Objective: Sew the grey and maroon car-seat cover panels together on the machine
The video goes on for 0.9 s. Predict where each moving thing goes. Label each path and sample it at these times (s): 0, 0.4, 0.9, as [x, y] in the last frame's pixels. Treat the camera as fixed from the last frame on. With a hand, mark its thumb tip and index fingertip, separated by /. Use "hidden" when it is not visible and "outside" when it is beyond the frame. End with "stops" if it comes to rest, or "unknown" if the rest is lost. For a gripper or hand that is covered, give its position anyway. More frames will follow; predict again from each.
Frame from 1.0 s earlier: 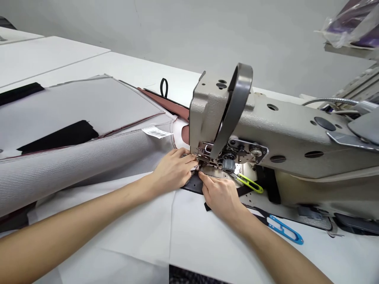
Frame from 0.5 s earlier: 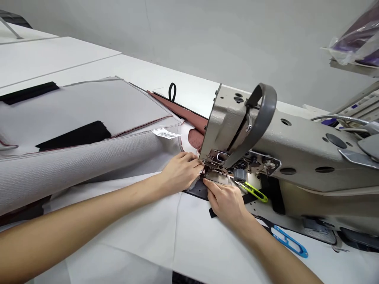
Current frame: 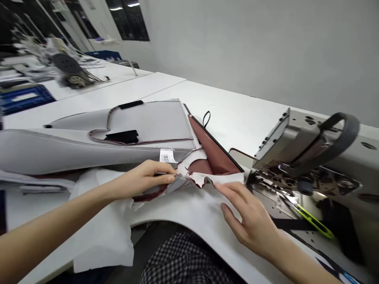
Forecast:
grey and maroon car-seat cover: [113, 150] [89, 159] [66, 165]
left hand: [178, 177]/[174, 185] [160, 196]/[172, 186] [138, 222]/[106, 216]
right hand: [228, 202]/[216, 184] [177, 203]/[184, 204] [148, 246]/[153, 234]

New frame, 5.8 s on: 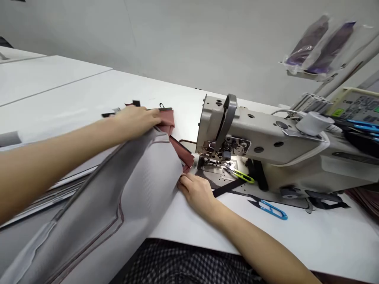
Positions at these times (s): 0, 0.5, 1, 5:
grey and maroon car-seat cover: [113, 193] [91, 208] [90, 182] [87, 221]
left hand: [152, 121]/[157, 125] [106, 146]/[111, 155] [183, 173]/[179, 171] outside/[177, 235]
right hand: [180, 183]/[180, 184] [179, 187]/[178, 188] [180, 188]/[179, 190] [201, 269]/[190, 239]

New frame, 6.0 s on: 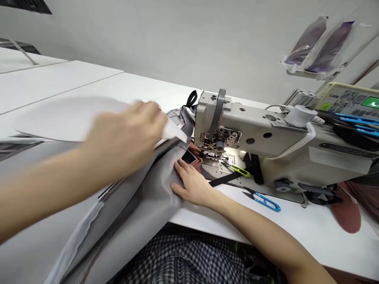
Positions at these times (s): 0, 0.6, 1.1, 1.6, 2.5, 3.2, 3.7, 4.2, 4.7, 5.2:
grey and maroon car-seat cover: [113, 193] [116, 180] [116, 170] [120, 179] [118, 188] [119, 177] [131, 154] [136, 153] [134, 152] [136, 167]
small curved maroon panel with white backing: [132, 177] [116, 132] [130, 118] [126, 132] [125, 135] [132, 128] [141, 129] [141, 128] [143, 129] [149, 139]
right hand: [171, 186]/[175, 163] [172, 193]/[160, 175] [171, 174]/[172, 174] [175, 174]/[172, 174] [181, 156]/[174, 157] [170, 183]/[167, 178] [184, 177]/[179, 174] [183, 175]/[179, 173] [186, 175]/[182, 174] [205, 181]/[195, 179]

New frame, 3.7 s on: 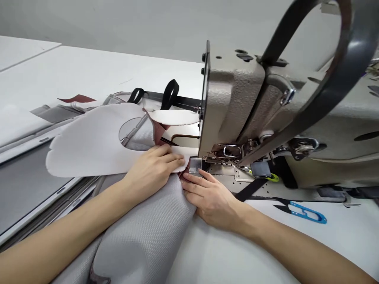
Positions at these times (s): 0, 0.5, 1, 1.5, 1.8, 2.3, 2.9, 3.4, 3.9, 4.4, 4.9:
grey and maroon car-seat cover: [95, 189] [108, 182] [101, 184] [107, 215] [106, 220] [112, 217] [110, 214] [104, 209] [88, 209] [91, 209] [81, 242]
small curved maroon panel with white backing: [101, 142] [100, 140] [104, 142] [120, 156] [127, 161] [126, 162] [125, 155] [131, 155] [146, 154] [138, 156] [164, 158]
left hand: [171, 162]/[185, 163] [168, 163]/[186, 164] [178, 166]/[189, 170] [197, 175]/[203, 174] [201, 177]/[205, 177] [201, 175]/[205, 177] [198, 175]/[207, 181] [200, 173]/[202, 176] [204, 169]/[205, 175] [204, 175]/[204, 176] unknown
right hand: [191, 203]/[182, 198] [190, 201]/[182, 197] [195, 202]/[187, 198] [223, 204]/[207, 202] [226, 208]/[212, 205] [225, 206]/[213, 204] [220, 212]/[210, 205] [222, 199]/[207, 194] [225, 196]/[211, 195] [227, 190]/[210, 186] [225, 202]/[224, 210]

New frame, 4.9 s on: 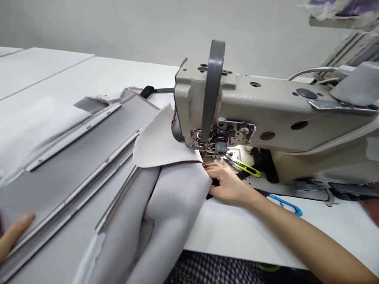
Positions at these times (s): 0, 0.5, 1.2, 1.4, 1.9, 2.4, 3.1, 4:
grey and maroon car-seat cover: [98, 189] [103, 150] [104, 160] [105, 158] [113, 152] [110, 162] [116, 140] [122, 135]
small curved maroon panel with white backing: [160, 144] [160, 144] [165, 144] [165, 143] [165, 140] [167, 149] [168, 142] [170, 138]
right hand: [208, 185]/[205, 190] [199, 183]/[197, 186] [201, 181]/[197, 186] [201, 181]/[197, 185] [203, 177]/[196, 180] [204, 177]/[201, 177] [202, 168]/[200, 172] [205, 167]/[200, 169]

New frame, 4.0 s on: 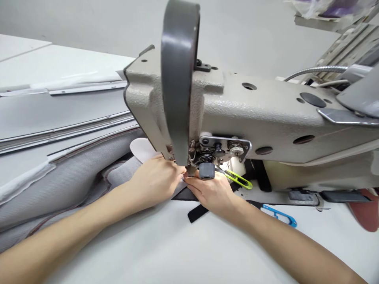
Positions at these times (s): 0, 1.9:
grey and maroon car-seat cover: [68, 154] outside
small curved maroon panel with white backing: [145, 151] [157, 186]
left hand: [178, 173]/[176, 180] [120, 131]/[120, 119]
right hand: [191, 182]/[186, 184] [188, 202]/[180, 197]

